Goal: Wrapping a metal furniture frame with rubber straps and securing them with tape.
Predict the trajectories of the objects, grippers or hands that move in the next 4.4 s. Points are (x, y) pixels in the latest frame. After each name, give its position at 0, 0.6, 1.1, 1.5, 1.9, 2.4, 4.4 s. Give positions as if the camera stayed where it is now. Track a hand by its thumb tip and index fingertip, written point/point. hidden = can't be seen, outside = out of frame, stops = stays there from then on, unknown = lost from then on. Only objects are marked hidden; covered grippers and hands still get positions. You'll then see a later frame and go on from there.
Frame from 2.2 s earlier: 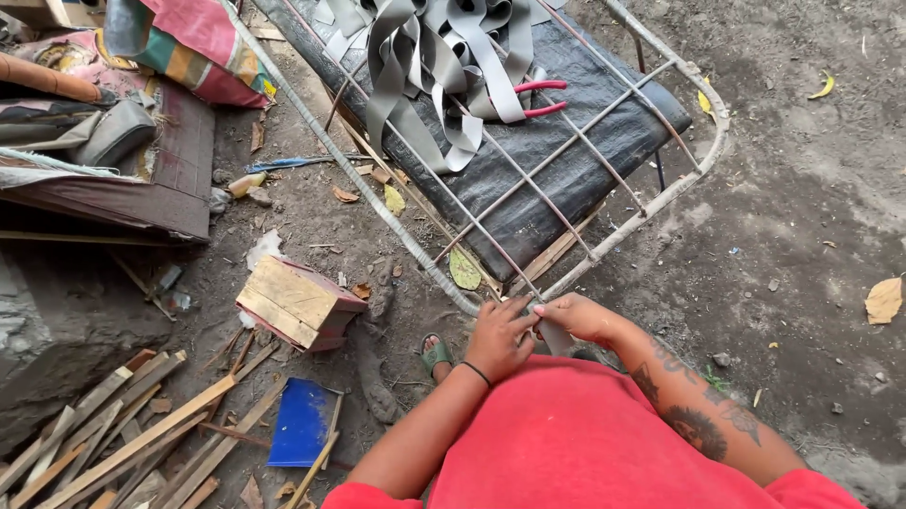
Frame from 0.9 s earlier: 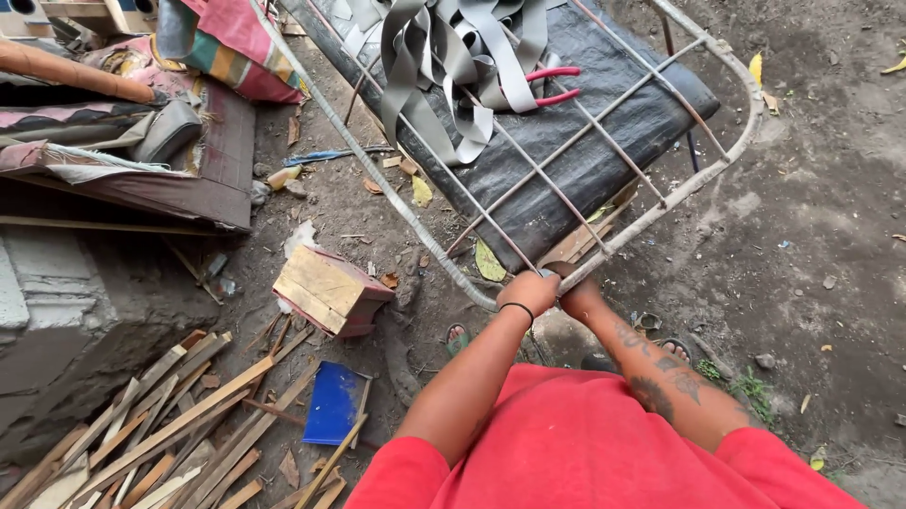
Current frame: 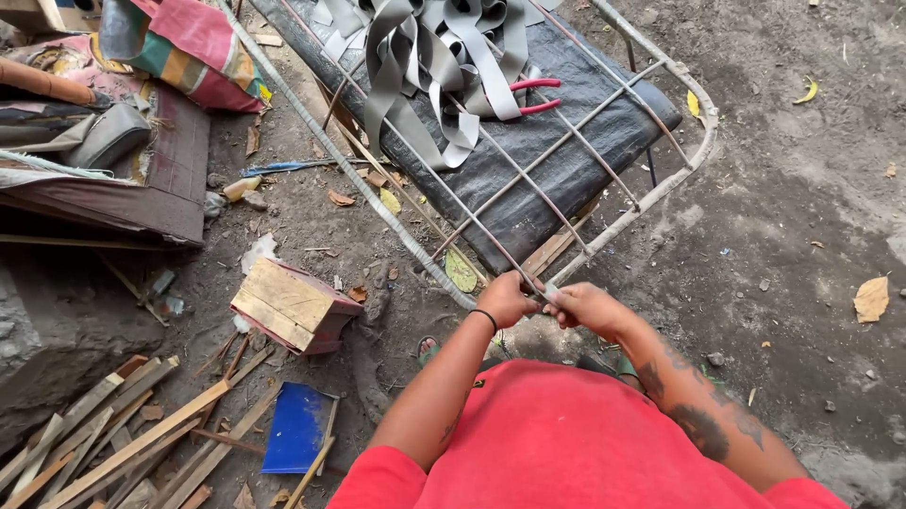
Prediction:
long grey rubber strap: (549, 293) (542, 288) (537, 277) (555, 275) (550, 280) (546, 285) (553, 290)
metal furniture frame: (474, 116) (472, 121) (468, 116) (471, 112) (464, 105) (446, 87) (466, 93)
short grey rubber strap piece: hidden hidden hidden hidden hidden (481, 54) (838, 356)
left hand: (542, 308)/(543, 290) (544, 278)/(531, 299) (538, 274)/(526, 294) (545, 290)/(537, 284) (545, 288)/(541, 280) (545, 293)/(538, 288) (549, 295)/(550, 289)
right hand: (547, 294)/(549, 310) (546, 295)/(553, 305) (526, 285)/(525, 274) (568, 268)/(569, 282) (488, 156)/(486, 134) (516, 43)/(518, 48) (890, 317)/outside

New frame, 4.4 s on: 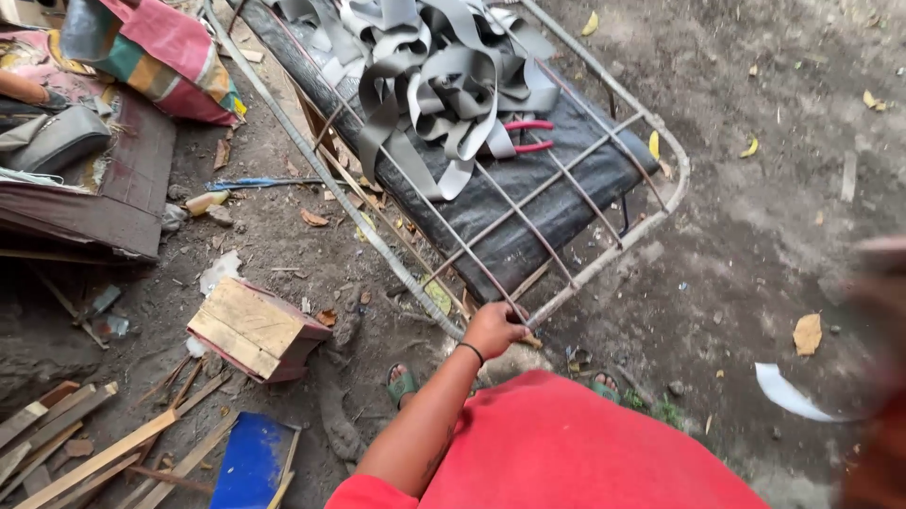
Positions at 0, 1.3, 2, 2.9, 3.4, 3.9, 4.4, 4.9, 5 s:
long grey rubber strap: (531, 327) (527, 320) (539, 334) (534, 349) (535, 302) (535, 325) (539, 338) (513, 317) (510, 314)
metal furniture frame: (453, 134) (462, 149) (462, 150) (465, 153) (460, 146) (456, 138) (453, 138) stops
left hand: (527, 331)/(528, 325) (526, 333)/(525, 317) (524, 339)/(521, 322) (522, 344)/(509, 341) (525, 308)/(502, 332) (519, 309)/(501, 338) (528, 309)/(505, 331) (522, 310)/(510, 334) (521, 328)/(508, 336)
right hand: (832, 363)/(855, 329) (528, 315)/(533, 314) (535, 326)/(559, 323) (531, 353)/(537, 368) (512, 290)/(517, 289) (540, 338)/(534, 341) (534, 341)/(538, 358) (504, 314)/(503, 333) (507, 318)/(501, 318)

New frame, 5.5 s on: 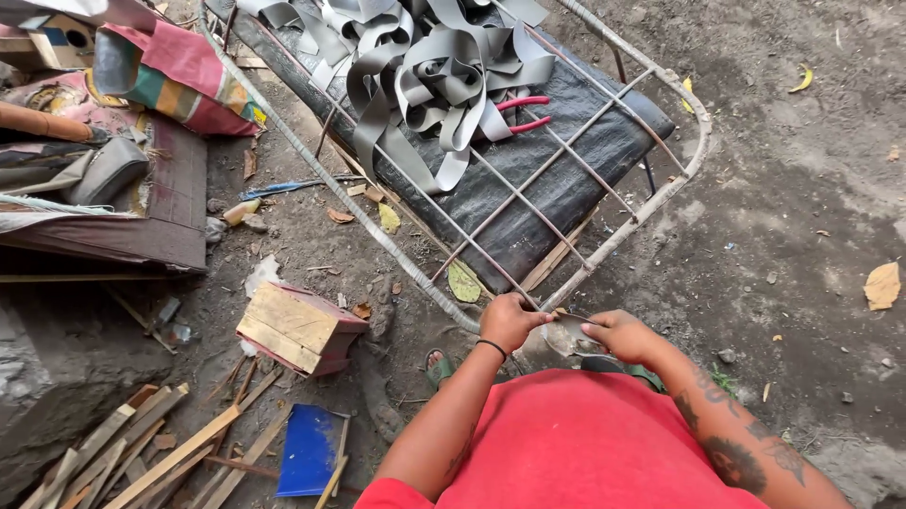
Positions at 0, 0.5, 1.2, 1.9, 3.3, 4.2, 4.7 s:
long grey rubber strap: (569, 325) (564, 305) (542, 302) (561, 318) (528, 288) (539, 285) (649, 367)
left hand: (548, 318)/(538, 310) (548, 323)/(542, 308) (545, 321)/(534, 309) (547, 327)/(542, 309) (535, 294)/(525, 317) (547, 319)/(538, 316) (544, 322)/(541, 313)
right hand: (586, 329)/(587, 346) (561, 288)/(568, 277) (547, 298)/(547, 300) (549, 327)/(572, 318) (520, 288)/(520, 286) (543, 280)/(531, 279) (738, 420)/(775, 437)

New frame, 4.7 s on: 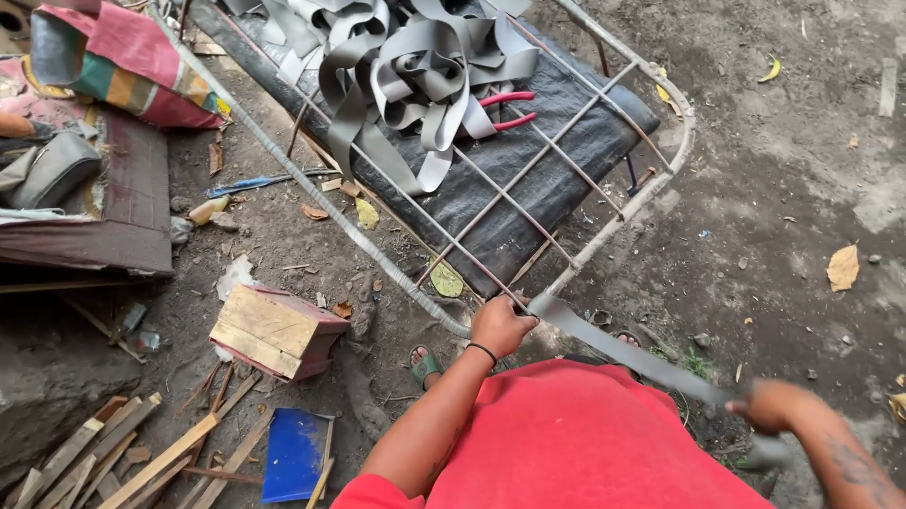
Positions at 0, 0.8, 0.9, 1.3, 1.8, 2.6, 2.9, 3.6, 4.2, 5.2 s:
long grey rubber strap: (637, 361) (550, 329) (546, 327) (523, 286) (524, 289) (572, 313) (621, 351) (560, 309) (536, 294) (517, 279)
metal furniture frame: (439, 127) (438, 134) (439, 132) (448, 142) (433, 125) (420, 112) (414, 111) (422, 108) (420, 113) (412, 89)
left hand: (533, 322)/(530, 311) (533, 322)/(530, 305) (533, 322)/(530, 304) (536, 286)/(513, 311) (526, 295)/(517, 309) (534, 311)/(529, 304) (536, 311)/(525, 306) (535, 310)/(529, 299) (541, 293)/(528, 317) (520, 298)/(493, 284)
right hand: (722, 407)/(757, 423) (552, 331)/(560, 352) (549, 333)/(558, 349) (506, 286)/(510, 297) (530, 307)/(533, 311) (593, 309)/(592, 347) (735, 422)/(753, 416) (567, 307)/(588, 325) (546, 293)/(549, 298) (536, 296)/(537, 298)

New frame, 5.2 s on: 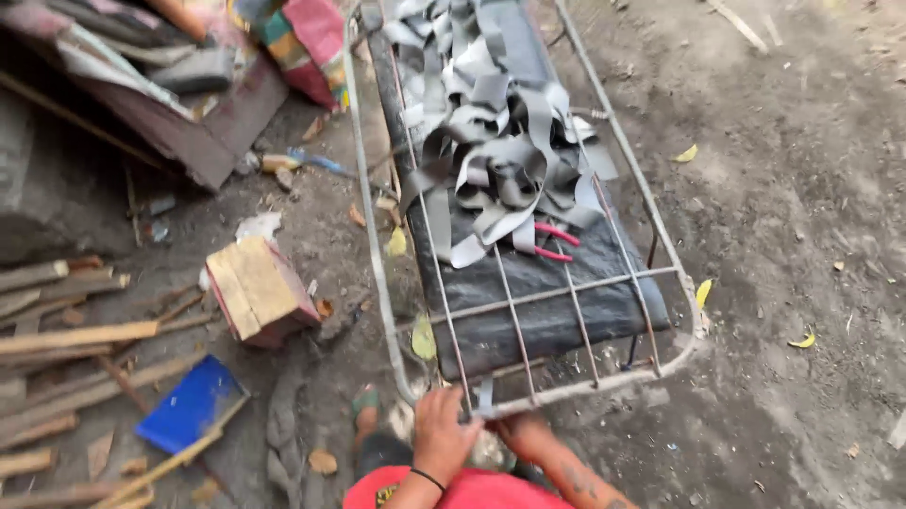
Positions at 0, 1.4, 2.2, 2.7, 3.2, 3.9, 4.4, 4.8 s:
long grey rubber strap: (484, 396) (482, 391) (501, 416) (503, 496) (486, 462) (515, 459) (495, 399) (494, 406)
metal furniture frame: (495, 198) (514, 243) (515, 245) (514, 243) (524, 241) (527, 236) (519, 239) (527, 244)
left hand: (476, 417)/(461, 390) (492, 428)/(505, 406) (483, 486)/(515, 440) outside (461, 501)/(462, 471) (500, 421)/(503, 414) (494, 419)/(495, 396) (515, 457)/(514, 416)
right hand: (491, 421)/(492, 423) (470, 406)/(475, 405) (516, 391)/(503, 404) (489, 408)/(502, 429) (485, 423)/(495, 446) (507, 442)/(514, 457) (494, 388)/(486, 387) (515, 414)/(492, 440)

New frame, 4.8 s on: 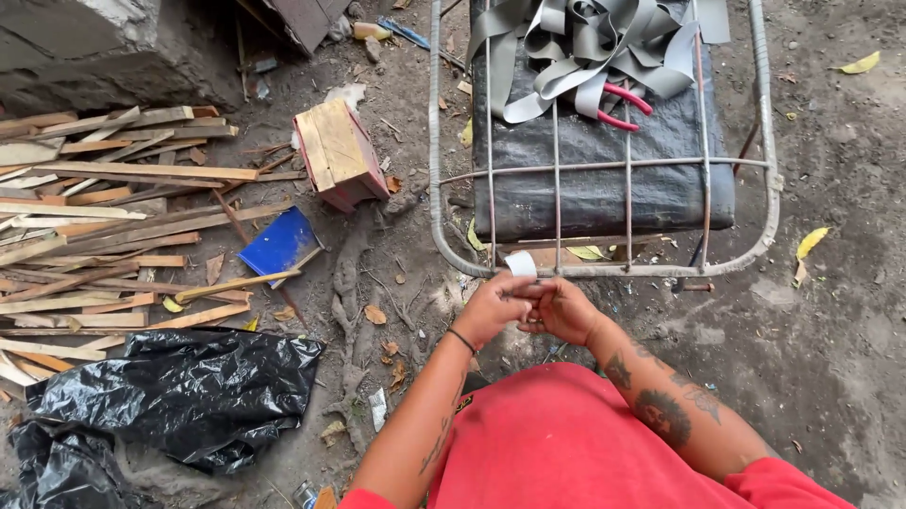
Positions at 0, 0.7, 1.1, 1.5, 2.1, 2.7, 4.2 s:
long grey rubber strap: (521, 266) (489, 368) (547, 310) (550, 272) (538, 259) (543, 305) (561, 276)
metal furniture frame: (592, 99) (592, 102) (600, 105) (605, 105) (602, 88) stops
left hand: (529, 309)/(538, 277) (426, 383)/(428, 369) (532, 279)/(535, 273) (547, 286)/(550, 277) (536, 292)/(551, 266) (499, 364)/(520, 371) (561, 264)/(553, 261)
right hand: (541, 280)/(514, 297) (521, 282)/(520, 299) (543, 313)/(554, 337) (535, 276)/(537, 290) (561, 282)/(528, 297) (542, 284)/(531, 294) (541, 281)/(543, 282)

